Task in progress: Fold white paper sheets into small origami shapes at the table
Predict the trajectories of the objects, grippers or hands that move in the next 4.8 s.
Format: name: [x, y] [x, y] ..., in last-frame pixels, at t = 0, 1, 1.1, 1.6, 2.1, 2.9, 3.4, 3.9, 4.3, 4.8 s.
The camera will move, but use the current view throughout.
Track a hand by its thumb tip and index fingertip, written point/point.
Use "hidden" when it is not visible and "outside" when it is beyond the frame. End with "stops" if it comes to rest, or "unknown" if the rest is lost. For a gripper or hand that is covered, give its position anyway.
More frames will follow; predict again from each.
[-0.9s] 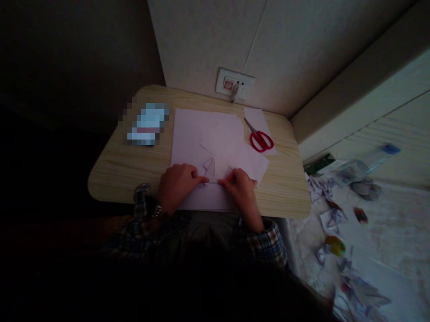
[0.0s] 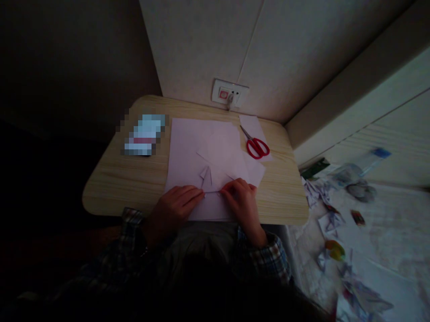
left hand: [195, 201]/[206, 195] [193, 201]/[205, 194] [194, 200]/[204, 194] [192, 198]/[205, 194] [192, 198]/[204, 194] [195, 194]/[207, 192] [202, 196]/[212, 193] [209, 195]/[209, 199] [206, 198]/[211, 200] [189, 196]/[204, 186]

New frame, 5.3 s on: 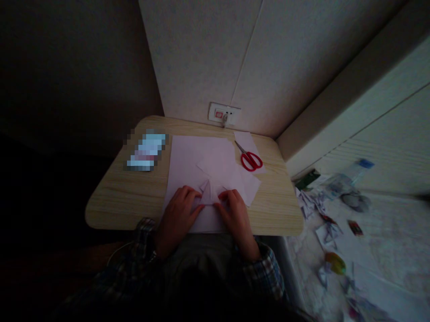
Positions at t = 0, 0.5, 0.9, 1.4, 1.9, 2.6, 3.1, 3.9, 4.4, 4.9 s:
small white origami figure: [210, 192] [213, 184] [219, 179] [222, 180] [223, 182] [222, 188] [220, 182] [224, 183] [226, 195] [216, 207]
left hand: [202, 203]/[202, 198] [205, 194]/[201, 195] [209, 194]/[206, 199] [204, 196]/[201, 206] [207, 198]/[204, 207] [214, 203]/[208, 210] [212, 200]/[208, 207] [210, 197]/[205, 204] [211, 202]/[213, 198] [212, 191]/[206, 195]
right hand: [217, 203]/[218, 200] [217, 198]/[222, 195] [225, 197]/[223, 204] [230, 199]/[229, 212] [225, 199]/[228, 209] [217, 203]/[216, 212] [226, 200]/[223, 216] [226, 199]/[224, 209] [243, 190]/[242, 203] [233, 194]/[231, 202]

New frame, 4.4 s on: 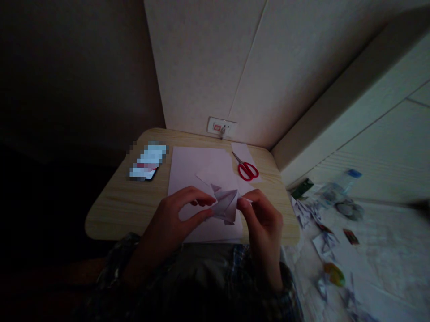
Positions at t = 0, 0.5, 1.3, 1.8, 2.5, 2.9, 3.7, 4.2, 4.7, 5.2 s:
small white origami figure: [225, 204] [217, 214] [229, 192] [219, 198] [219, 210] [229, 195] [217, 194] [223, 192] [242, 190] [270, 188]
left hand: [212, 210]/[213, 206] [212, 201]/[207, 204] [223, 209]/[220, 193] [209, 196]/[207, 192] [216, 209]/[212, 194] [219, 203]/[216, 190] [213, 195]/[207, 178] [219, 206]/[214, 214] [231, 205]/[229, 207] [214, 200]/[215, 200]
right hand: [240, 199]/[239, 211] [231, 203]/[229, 211] [231, 204]/[228, 203] [232, 203]/[236, 189] [226, 205]/[229, 213] [237, 197]/[235, 202] [227, 203]/[228, 217] [225, 208]/[225, 217] [242, 201]/[242, 211] [270, 197]/[273, 192]

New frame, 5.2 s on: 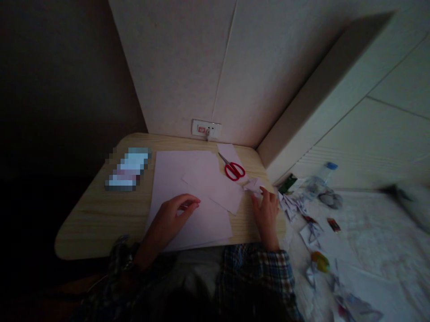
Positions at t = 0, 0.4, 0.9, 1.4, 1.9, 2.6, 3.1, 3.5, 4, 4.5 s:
small white origami figure: [254, 187] [251, 186] [254, 177] [249, 163] stops
white paper half sheet: [214, 183] [214, 183] [214, 183] [214, 183] [214, 183] [202, 193] [202, 201] [198, 193] [192, 212] [195, 202]
left hand: [197, 204]/[200, 204] [193, 203]/[195, 205] [180, 200]/[183, 202] [147, 175]/[139, 166] [128, 172]/[120, 167] [182, 201]/[187, 198] [184, 203]/[188, 195] [177, 194]/[176, 185] [181, 198]/[178, 181] [186, 198]/[181, 182]
right hand: [255, 196]/[258, 190] [253, 196]/[250, 192] [257, 182]/[254, 184] [248, 180]/[245, 173] [236, 190]/[234, 184] [216, 201]/[218, 190] [222, 200]/[224, 192] [226, 198]/[226, 199] [208, 211]/[210, 208] [210, 197]/[207, 194]

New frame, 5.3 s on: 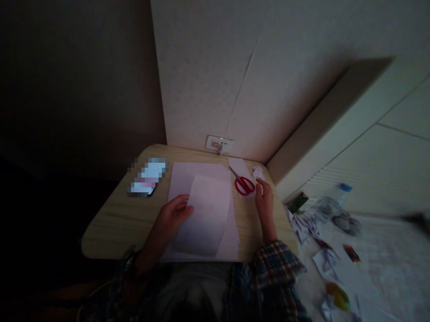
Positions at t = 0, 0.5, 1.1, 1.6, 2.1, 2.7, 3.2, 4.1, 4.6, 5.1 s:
white paper half sheet: [204, 215] [211, 219] [206, 225] [207, 227] [213, 229] [214, 232] stops
left hand: [197, 206]/[193, 199] [202, 209]/[201, 208] [193, 202]/[195, 204] [206, 215]/[208, 209] [213, 228]/[209, 219] [214, 228]/[208, 232] [215, 230]/[207, 236] [221, 231]/[219, 223] [215, 228]/[210, 217] [214, 220]/[211, 214]
right hand: [257, 182]/[252, 180] [234, 205]/[231, 196] [216, 227]/[210, 204] [223, 224]/[218, 200] [221, 214]/[224, 215] [223, 209]/[225, 206] [224, 201]/[227, 207] [232, 196]/[230, 203] [222, 211]/[223, 213] [226, 211]/[225, 220]

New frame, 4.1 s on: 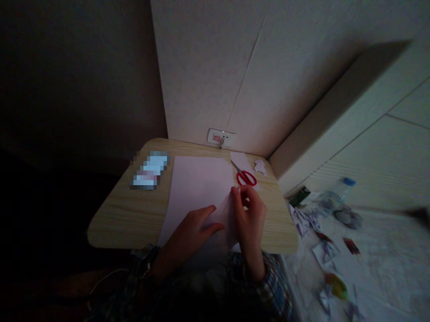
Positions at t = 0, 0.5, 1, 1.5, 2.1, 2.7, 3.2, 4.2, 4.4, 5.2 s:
white paper half sheet: [219, 227] [216, 228] [219, 226] [219, 220] [220, 220] [220, 219] [221, 226] [221, 233] [221, 234] [221, 237]
left hand: [223, 223]/[221, 215] [217, 219]/[212, 209] [216, 212]/[213, 206] [211, 205]/[215, 203] [218, 211]/[216, 210] [214, 209]/[215, 209] [216, 215]/[218, 213] [216, 216]/[218, 215] [216, 218]/[219, 219] [220, 217]/[221, 223]
right hand: [234, 188]/[232, 196] [225, 203]/[225, 205] [228, 203]/[227, 212] [225, 206]/[225, 206] [224, 207]/[228, 207] [222, 209]/[231, 212] [232, 203]/[237, 209] [226, 205]/[231, 207] [233, 201]/[228, 201] [231, 199]/[241, 208]

